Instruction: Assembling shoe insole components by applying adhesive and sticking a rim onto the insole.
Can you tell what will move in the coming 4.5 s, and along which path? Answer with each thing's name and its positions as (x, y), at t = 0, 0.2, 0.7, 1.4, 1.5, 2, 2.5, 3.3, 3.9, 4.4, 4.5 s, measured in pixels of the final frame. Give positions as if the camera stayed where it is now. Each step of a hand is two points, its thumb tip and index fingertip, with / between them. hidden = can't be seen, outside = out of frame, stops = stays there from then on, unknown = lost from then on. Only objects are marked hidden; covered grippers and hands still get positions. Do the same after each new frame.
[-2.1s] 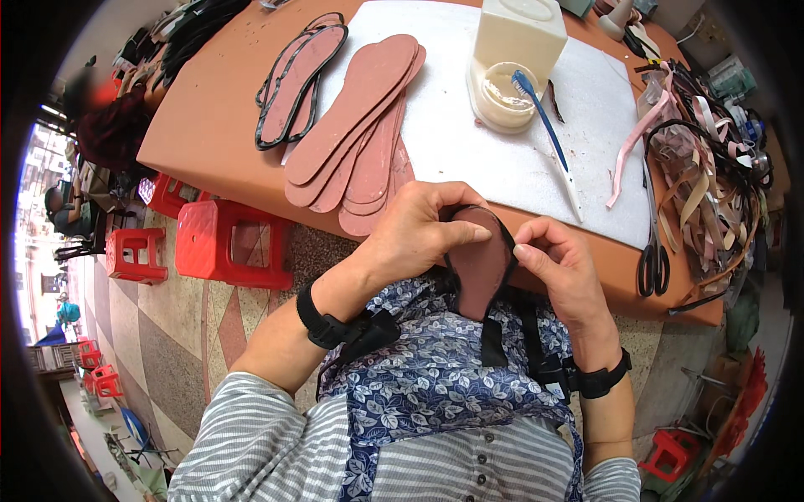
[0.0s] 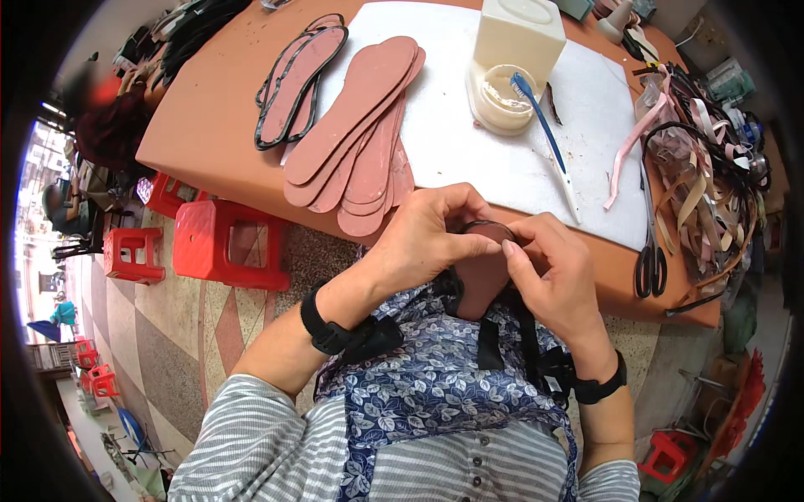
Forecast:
pink insole with black rim: (482, 270) (484, 275) (480, 274) (477, 270) (477, 269) (475, 269) (474, 267) (485, 248) (495, 250) (493, 248) (504, 239)
left hand: (490, 246)/(487, 225) (497, 260)/(493, 244) (493, 265)/(487, 253) (491, 261)/(489, 241) (490, 261)/(490, 238) (491, 256)/(492, 233) (486, 249)/(487, 234) (441, 185)/(444, 163) (475, 269)/(444, 146) (491, 292)/(457, 135) (489, 289)/(455, 139)
right hand: (509, 247)/(516, 229) (505, 256)/(510, 248) (503, 268)/(515, 256) (508, 256)/(513, 248) (507, 256)/(512, 248) (508, 253)/(514, 242) (508, 250)/(512, 237) (501, 273)/(500, 271) (509, 258)/(503, 265) (508, 255)/(502, 258) (518, 249)/(510, 251)

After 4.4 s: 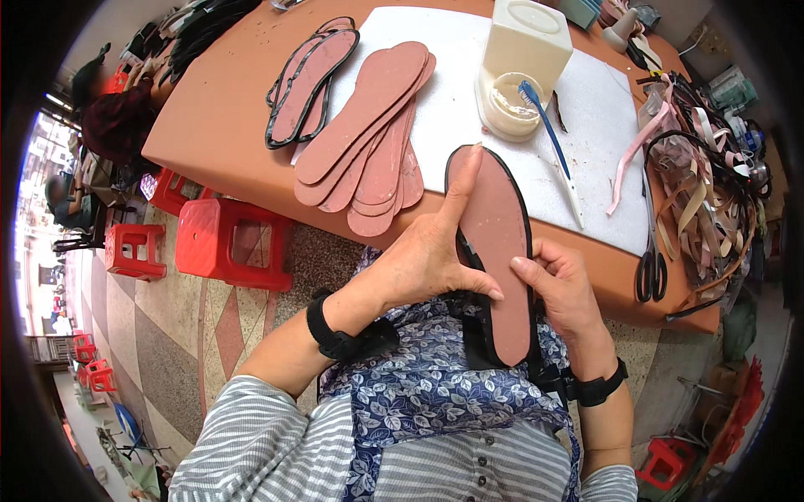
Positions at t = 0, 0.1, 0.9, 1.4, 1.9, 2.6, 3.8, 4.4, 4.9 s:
pink insole with black rim: (499, 251) (510, 243) (515, 229) (508, 228) (510, 236) (520, 239) stops
blue and white toothbrush: (558, 152) (558, 152) (558, 152) (558, 152) (558, 152) (558, 152) (570, 286) (554, 278) (561, 276)
left hand: (496, 294)/(467, 140) (495, 291)/(464, 144) (445, 207)/(451, 172) (470, 242)/(461, 171) (472, 250)/(478, 178) (502, 270)/(522, 215) (502, 244)/(511, 196) (492, 229)/(512, 193) (492, 229)/(512, 193)
right hand: (514, 258)/(507, 261) (523, 253)/(515, 255) (520, 265)/(522, 235) (523, 280)/(532, 246) (522, 289)/(553, 235) (568, 208)/(582, 170) (583, 318)/(587, 308) (566, 311)/(569, 297) (574, 308)/(576, 291)

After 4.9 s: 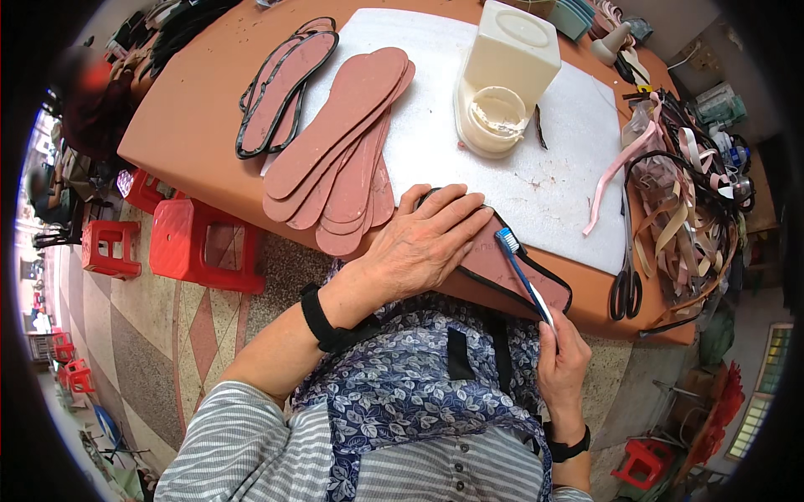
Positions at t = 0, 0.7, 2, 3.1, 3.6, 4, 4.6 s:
blue and white toothbrush: (534, 294) (538, 288) (548, 299) (533, 274) (541, 285) (544, 294) (585, 231)
right hand: (545, 325)/(548, 308) (549, 319)/(547, 306) (556, 326)/(550, 317) (548, 300)/(542, 289) (554, 311)/(550, 303) (555, 322)/(551, 315) (595, 270)/(580, 270)

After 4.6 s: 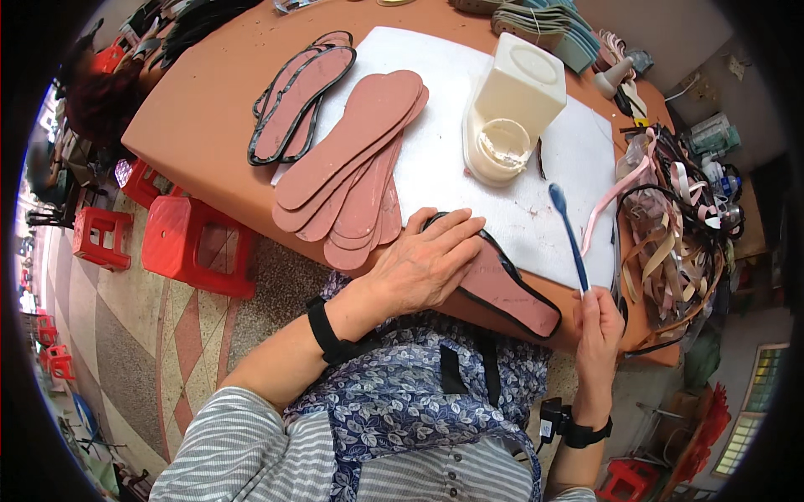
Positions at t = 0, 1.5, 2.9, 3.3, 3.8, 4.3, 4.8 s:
blue and white toothbrush: (578, 257) (569, 188) (560, 201) (553, 200) (555, 209) (543, 210) (560, 229)
right hand: (585, 294)/(571, 293) (575, 203)/(578, 190) (564, 224)/(569, 216) (562, 222)/(565, 217) (559, 234)/(554, 238) (543, 228)/(546, 225) (567, 254)/(566, 246)

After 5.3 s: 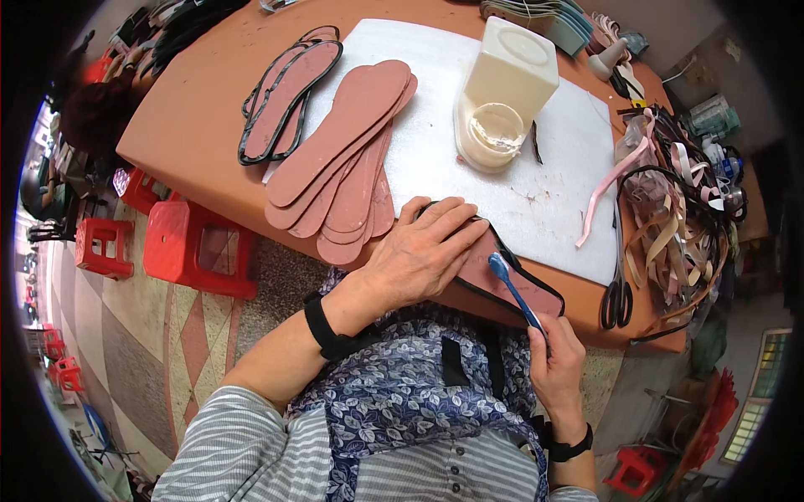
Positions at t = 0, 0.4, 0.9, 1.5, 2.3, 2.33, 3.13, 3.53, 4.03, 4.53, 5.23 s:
blue and white toothbrush: (529, 314) (526, 303) (530, 302) (533, 306) (540, 307) (540, 306) (546, 175) (538, 181) stops
right hand: (535, 329)/(534, 316) (532, 322)/(532, 310) (538, 321)/(540, 310) (541, 325)/(542, 314) (548, 328)/(550, 317) (548, 329)/(549, 318) (550, 192)/(549, 190) (547, 198)/(546, 191) (522, 279)/(523, 249) (514, 288)/(516, 259) (503, 298)/(516, 264)

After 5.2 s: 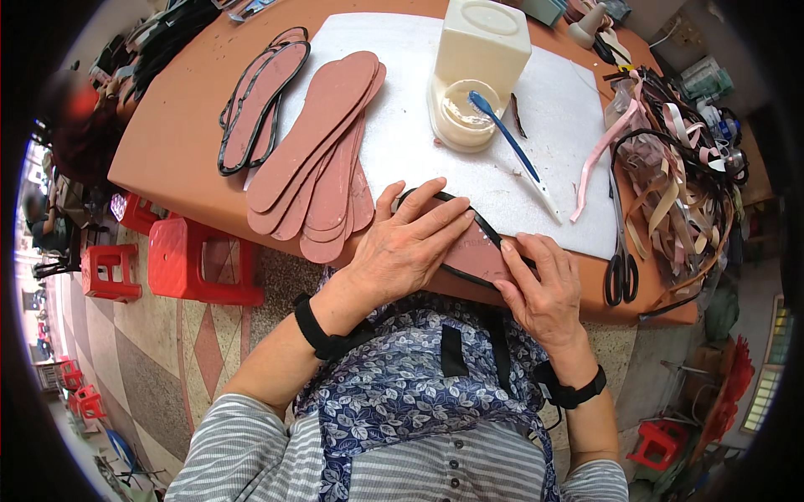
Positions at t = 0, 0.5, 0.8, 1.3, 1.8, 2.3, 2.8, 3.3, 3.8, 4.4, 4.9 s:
pink insole with black rim: (474, 251) (473, 253) (473, 252) (471, 251) (472, 253) (472, 251) (474, 252) (474, 250) (479, 253) (476, 251) (497, 227)
right hand: (499, 282)/(509, 245) (499, 278)/(508, 245) (499, 278)/(509, 243) (488, 271)/(497, 228) (496, 275)/(503, 238) (502, 281)/(511, 248) (504, 280)/(512, 250) (504, 279)/(512, 249) (516, 306)/(550, 259) (520, 304)/(544, 264) (551, 278)/(552, 262)

